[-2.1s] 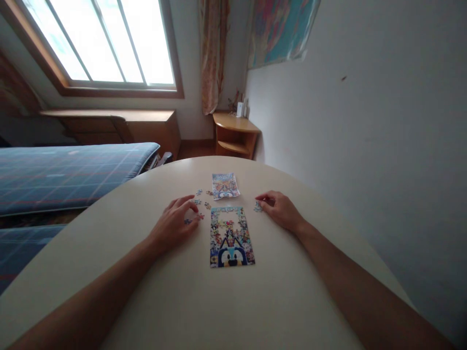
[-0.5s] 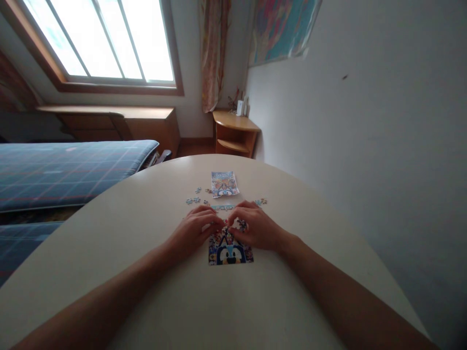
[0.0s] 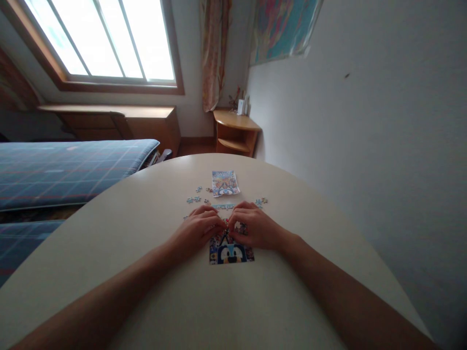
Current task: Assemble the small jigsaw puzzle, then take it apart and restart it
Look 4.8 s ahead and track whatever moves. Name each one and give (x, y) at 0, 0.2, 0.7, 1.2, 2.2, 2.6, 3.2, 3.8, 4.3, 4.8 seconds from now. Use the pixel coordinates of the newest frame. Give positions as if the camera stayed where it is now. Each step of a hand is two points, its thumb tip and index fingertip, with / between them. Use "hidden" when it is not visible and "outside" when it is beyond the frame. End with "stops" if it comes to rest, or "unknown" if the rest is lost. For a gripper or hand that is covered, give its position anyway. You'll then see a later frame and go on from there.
small multicolored jigsaw piece: (207, 201) (207, 201) (207, 201) (207, 201) (207, 201) (201, 204) (202, 209) (203, 213) (207, 211) (221, 222)
left hand: (223, 228)/(226, 230) (224, 229)/(228, 229) (224, 230)/(227, 230) (195, 204)/(199, 201) (198, 207)/(200, 200) (202, 212)/(206, 213) (200, 213)/(201, 211) (201, 213)/(201, 214) (200, 210)/(201, 212) (217, 220)/(217, 222)
right hand: (232, 233)/(231, 232) (232, 234)/(230, 232) (231, 233)/(227, 232) (231, 239)/(218, 234) (259, 195)/(255, 190) (258, 195)/(255, 191) (258, 196)/(255, 191) (258, 196)/(255, 192) (253, 198)/(249, 194) (227, 228)/(221, 222)

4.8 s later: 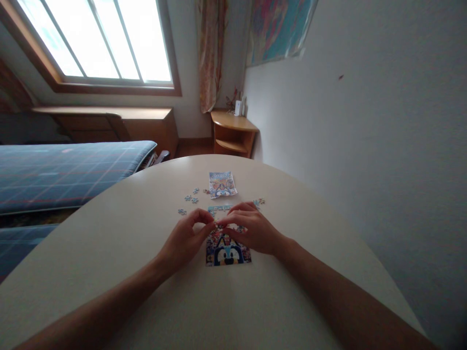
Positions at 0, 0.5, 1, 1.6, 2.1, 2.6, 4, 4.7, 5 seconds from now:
small multicolored jigsaw piece: (217, 225) (261, 182) (271, 182) (241, 200) (232, 223) (231, 224) (233, 226) hidden hidden
left hand: (214, 222)/(213, 224) (217, 238)/(225, 233) (217, 244)/(228, 243) (217, 244)/(228, 243) (217, 245)/(227, 243) (217, 244)/(227, 244) (218, 244)/(229, 242) (217, 248)/(228, 244) (221, 253)/(232, 244)
right hand: (223, 230)/(217, 224) (263, 184)/(264, 182) (272, 182)/(271, 180) (244, 201)/(243, 201) (232, 224)/(232, 221) (233, 224)/(233, 223) (236, 223)/(233, 229) (264, 202)/(261, 199) (267, 206)/(266, 206)

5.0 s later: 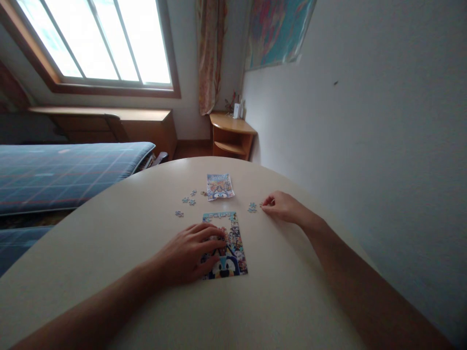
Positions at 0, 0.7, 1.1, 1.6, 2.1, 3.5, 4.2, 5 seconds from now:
small orange and blue jigsaw piece: (261, 205) (261, 206) (262, 211) (233, 215) (222, 222) (210, 222) (212, 230) (220, 224)
left hand: (217, 256)/(228, 247) (217, 258)/(227, 253) (216, 263)/(224, 264) (212, 282)/(222, 278) (212, 288)/(223, 279) (209, 224)/(210, 223) (209, 225)/(206, 227) (209, 229)/(212, 226)
right hand: (263, 208)/(263, 209) (262, 207)/(263, 204) (265, 214)/(263, 212) (231, 215)/(235, 214) (221, 226)/(219, 222) (211, 226)/(209, 222) (211, 238)/(212, 230) (223, 229)/(224, 223)

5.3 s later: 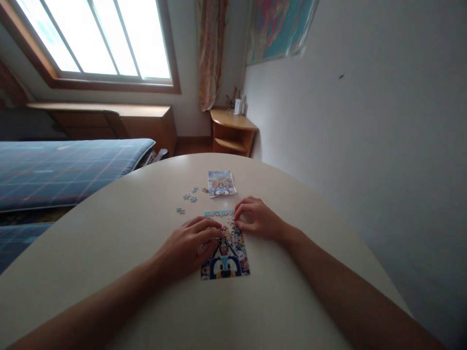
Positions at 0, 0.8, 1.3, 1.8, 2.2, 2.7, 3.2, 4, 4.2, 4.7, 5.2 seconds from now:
small orange and blue jigsaw piece: (232, 222) (230, 226) (220, 230) (215, 228) (228, 220) (229, 226) stops
left hand: (217, 240)/(225, 237) (217, 243)/(228, 239) (215, 227)/(217, 232) (213, 226)/(213, 232) (218, 240)/(225, 232) (218, 254)/(229, 242) stops
right hand: (237, 223)/(236, 221) (230, 223)/(231, 221) (222, 238)/(227, 241) (219, 236)/(214, 225) (229, 227)/(226, 217) (234, 232)/(228, 224) (232, 230)/(230, 224) (233, 230)/(228, 226) (233, 229)/(228, 226) (232, 228)/(229, 227) (233, 228)/(231, 231)

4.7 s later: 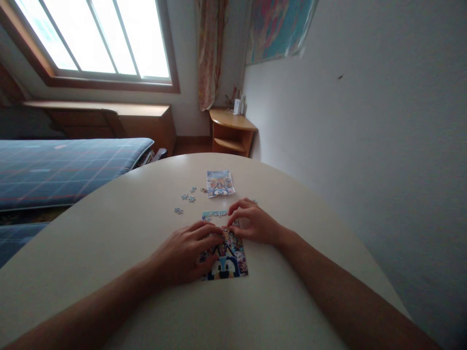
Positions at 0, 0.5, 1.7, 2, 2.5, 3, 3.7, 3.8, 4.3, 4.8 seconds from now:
small orange and dark jigsaw piece: (204, 190) (204, 190) (205, 192) (204, 201) (203, 202) (210, 206) (221, 210) (220, 210) (221, 214) (224, 213)
left hand: (215, 253)/(227, 242) (216, 253)/(228, 243) (203, 191)/(204, 194) (198, 202)/(199, 203) (202, 202)/(199, 204) (205, 207)/(209, 206) (220, 212)/(217, 213) (220, 212)/(217, 214) (218, 214)/(216, 216) (218, 215)/(221, 214)
right hand: (231, 228)/(227, 227) (232, 229)/(229, 231) (248, 190)/(244, 195) (247, 191)/(243, 196) (247, 191)/(243, 195) (239, 199)/(237, 201) (225, 220)/(219, 209) (224, 220)/(218, 209) (226, 220)/(221, 207) (229, 212)/(226, 209)

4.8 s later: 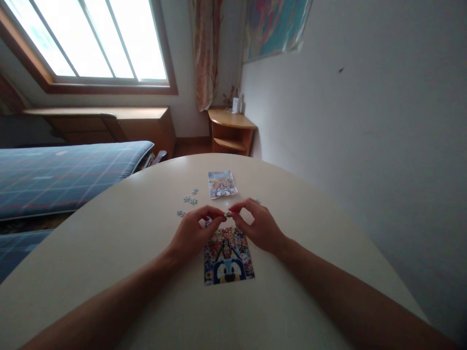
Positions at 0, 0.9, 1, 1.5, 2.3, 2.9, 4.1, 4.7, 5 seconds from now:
small orange and dark jigsaw piece: (228, 215) (223, 221) (221, 222) (219, 228) (219, 232) (218, 235) hidden hidden hidden
left hand: (221, 217)/(225, 216) (216, 223)/(220, 221) (214, 227)/(218, 226) (212, 230)/(213, 230) (212, 237)/(212, 238) (211, 237)/(213, 239) (211, 233)/(209, 214) (184, 212)/(183, 203) (181, 214)/(184, 215)
right hand: (233, 214)/(229, 211) (226, 226)/(223, 220) (225, 228)/(221, 222) (224, 234)/(221, 227) (227, 231)/(224, 231) (227, 237)/(222, 239) (231, 226)/(227, 226) (249, 202)/(246, 201) (249, 202)/(246, 202)

